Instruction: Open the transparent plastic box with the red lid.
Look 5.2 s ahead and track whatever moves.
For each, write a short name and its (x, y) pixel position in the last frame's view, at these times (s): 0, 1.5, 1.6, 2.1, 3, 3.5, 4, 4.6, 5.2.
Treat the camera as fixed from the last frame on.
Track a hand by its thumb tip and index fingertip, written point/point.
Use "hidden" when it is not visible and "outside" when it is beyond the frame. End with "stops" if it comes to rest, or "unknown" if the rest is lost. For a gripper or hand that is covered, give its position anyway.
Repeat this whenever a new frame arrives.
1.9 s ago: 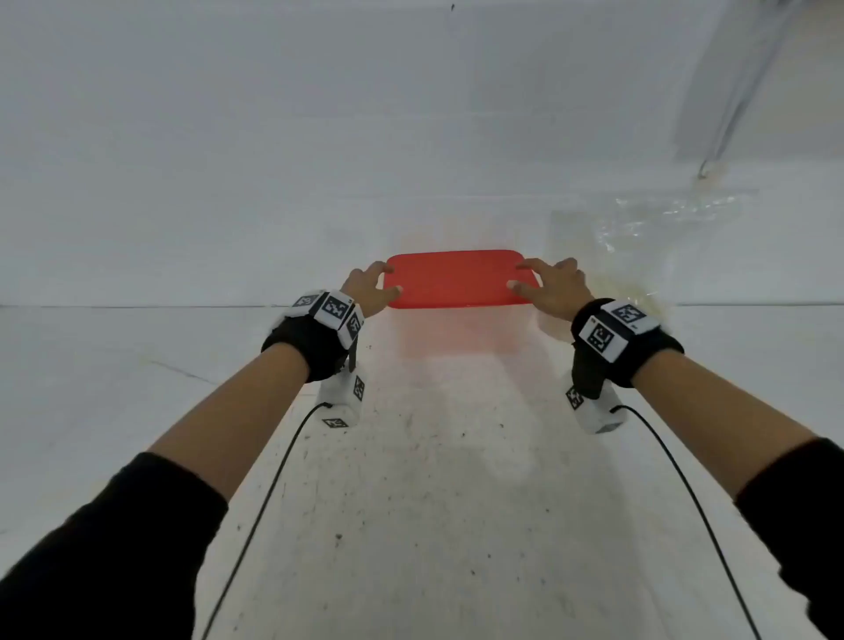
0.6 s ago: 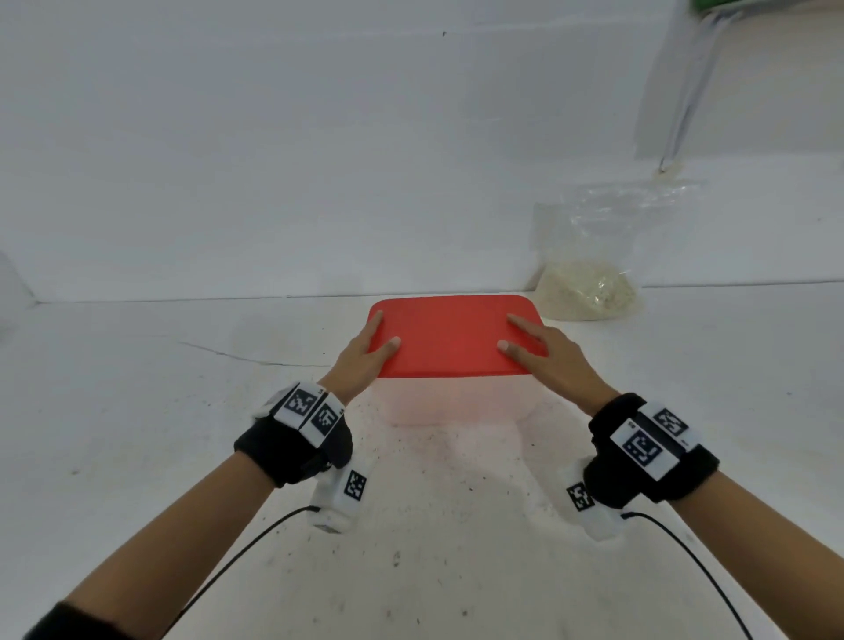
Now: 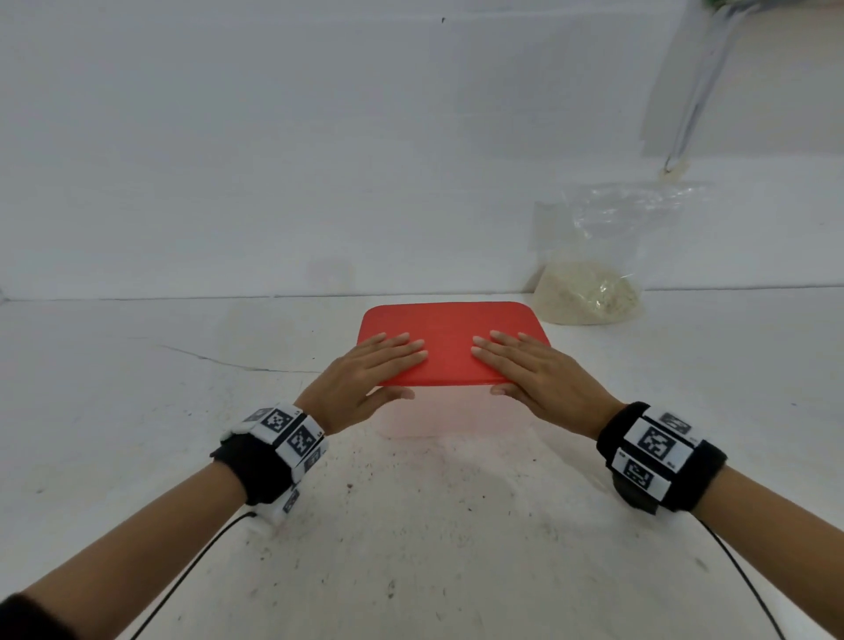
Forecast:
left hand: (415, 387)/(422, 346) (416, 358)/(429, 331) (417, 359)/(430, 331) (390, 313)/(390, 294) (406, 318)/(380, 304) (405, 315)/(379, 302) (405, 315)/(390, 275) (402, 313)/(399, 269) (404, 334)/(383, 286)
right hand: (488, 377)/(475, 346) (484, 370)/(479, 356) (485, 364)/(480, 357) (516, 334)/(500, 311) (488, 314)/(510, 298) (492, 312)/(509, 292) (493, 313)/(481, 306) (483, 330)/(487, 291) (482, 388)/(463, 335)

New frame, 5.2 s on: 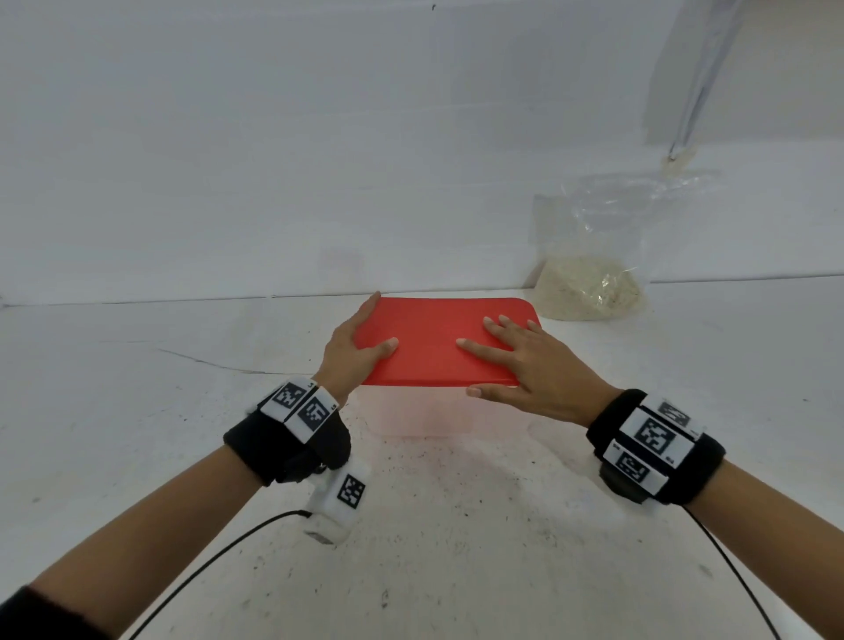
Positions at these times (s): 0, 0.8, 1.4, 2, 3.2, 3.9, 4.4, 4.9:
red plastic lid: (446, 340) (441, 320) (591, 253) (472, 370) (463, 384) stops
transparent plastic box: (446, 396) (439, 377) (438, 356) (407, 300) (463, 347) stops
left hand: (398, 335)/(377, 286) (333, 300)/(366, 303) (345, 329)/(361, 333) (324, 287)/(342, 289) (411, 328)/(374, 285) (410, 328)/(385, 299) (418, 289)/(398, 256) (579, 232)/(567, 210)
right hand: (477, 392)/(458, 336) (463, 355)/(450, 327) (630, 255)/(607, 249) (463, 411)/(446, 398) (537, 314)/(540, 283) (534, 306)/(540, 283) (543, 304)/(550, 272) (685, 234)/(673, 218)

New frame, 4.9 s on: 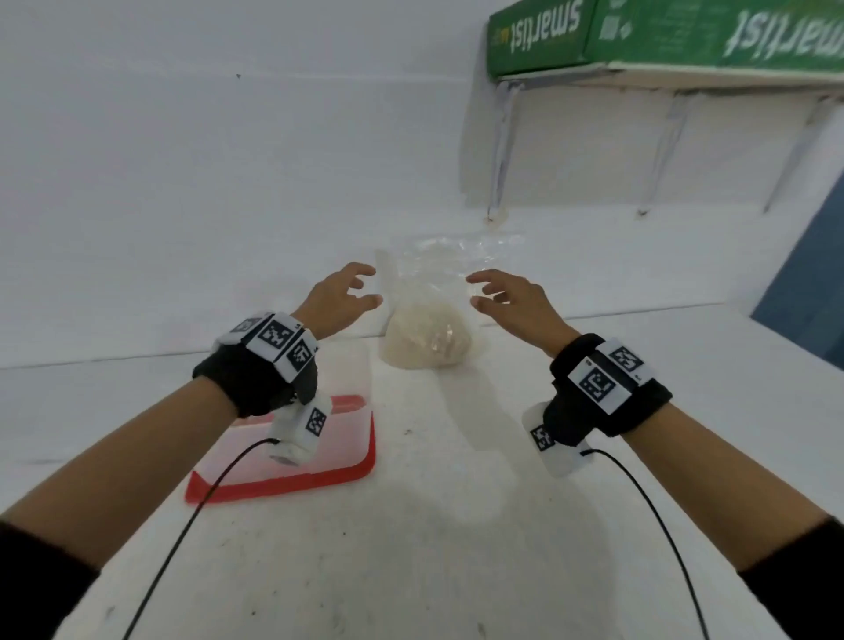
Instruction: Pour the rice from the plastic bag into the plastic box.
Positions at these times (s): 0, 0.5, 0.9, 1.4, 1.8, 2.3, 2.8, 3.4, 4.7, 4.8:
clear plastic rice bag: (433, 306) (433, 306) (448, 298) (466, 314) (480, 339) (477, 358) (480, 361) (478, 374) (474, 371) (472, 369)
left hand: (382, 295)/(377, 273) (418, 276)/(418, 226) (421, 227)/(424, 237) (383, 232)/(404, 250) (444, 241)/(447, 221) (458, 321)/(460, 311) (448, 300)/(461, 297) (459, 326)/(460, 290) (480, 321)/(463, 322) (469, 312)/(459, 314)
right hand: (471, 297)/(466, 280) (507, 283)/(510, 230) (509, 244)/(511, 243) (534, 234)/(537, 233) (538, 257)/(540, 258) (510, 283)/(515, 263) (523, 282)/(525, 274) (492, 305)/(491, 293) (486, 300)/(480, 299) (491, 303)/(485, 299)

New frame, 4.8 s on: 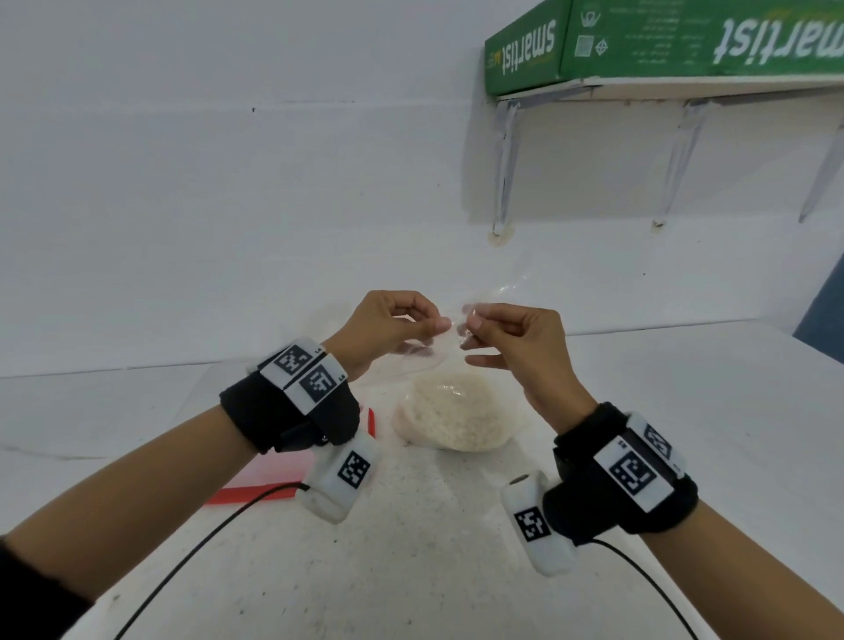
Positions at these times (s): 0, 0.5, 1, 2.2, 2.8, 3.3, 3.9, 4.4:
clear plastic rice bag: (455, 383) (444, 364) (457, 370) (453, 363) (425, 334) (364, 329) (347, 331) (349, 344)
left hand: (448, 326)/(438, 327) (391, 252)/(375, 254) (533, 246)/(489, 297) (486, 238)/(488, 252) (332, 202)/(345, 194) (201, 247)/(220, 251) (182, 294)/(203, 294) (191, 324)/(211, 327)
right hand: (470, 317)/(465, 312) (515, 351)/(511, 344) (454, 356)/(448, 332) (520, 444)/(519, 418) (560, 337)/(557, 333) (514, 236)/(513, 225) (476, 215)/(478, 198) (449, 221)/(444, 213)

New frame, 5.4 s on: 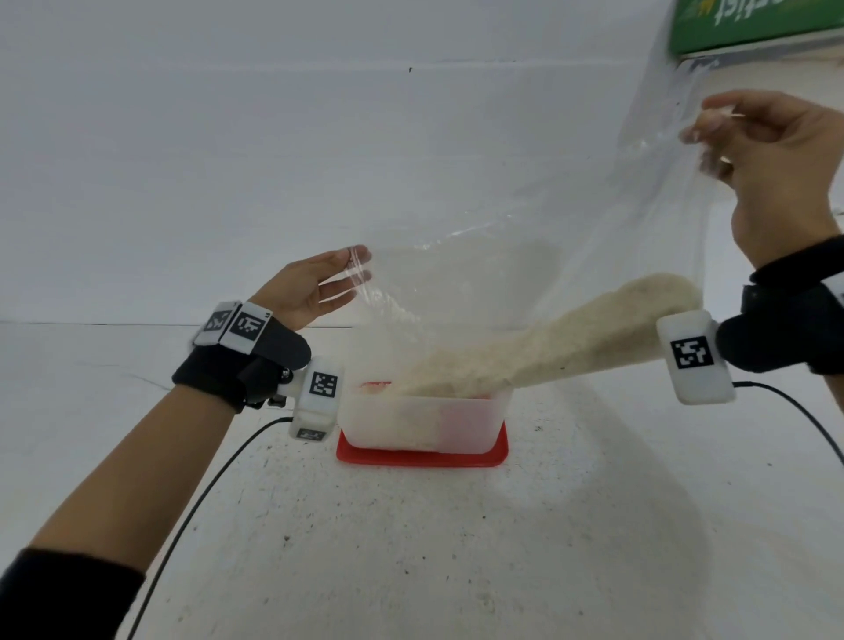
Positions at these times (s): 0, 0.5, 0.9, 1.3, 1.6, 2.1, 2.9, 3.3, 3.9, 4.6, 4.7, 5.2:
clear plastic rice bag: (541, 278) (558, 250) hidden hidden hidden hidden hidden hidden hidden hidden hidden hidden
left hand: (347, 252)/(366, 249) (345, 226)/(367, 226) unknown
right hand: (703, 108)/(709, 98) (766, 19)/(769, 16) unknown

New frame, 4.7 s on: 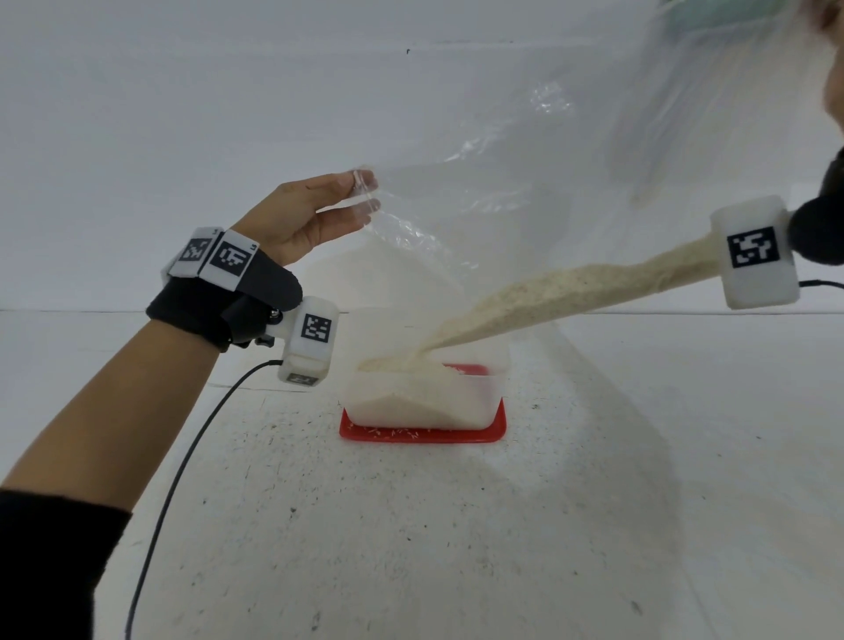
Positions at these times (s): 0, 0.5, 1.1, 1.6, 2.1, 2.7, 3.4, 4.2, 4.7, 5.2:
clear plastic rice bag: hidden hidden hidden hidden hidden hidden hidden (506, 214) (508, 208) (492, 261)

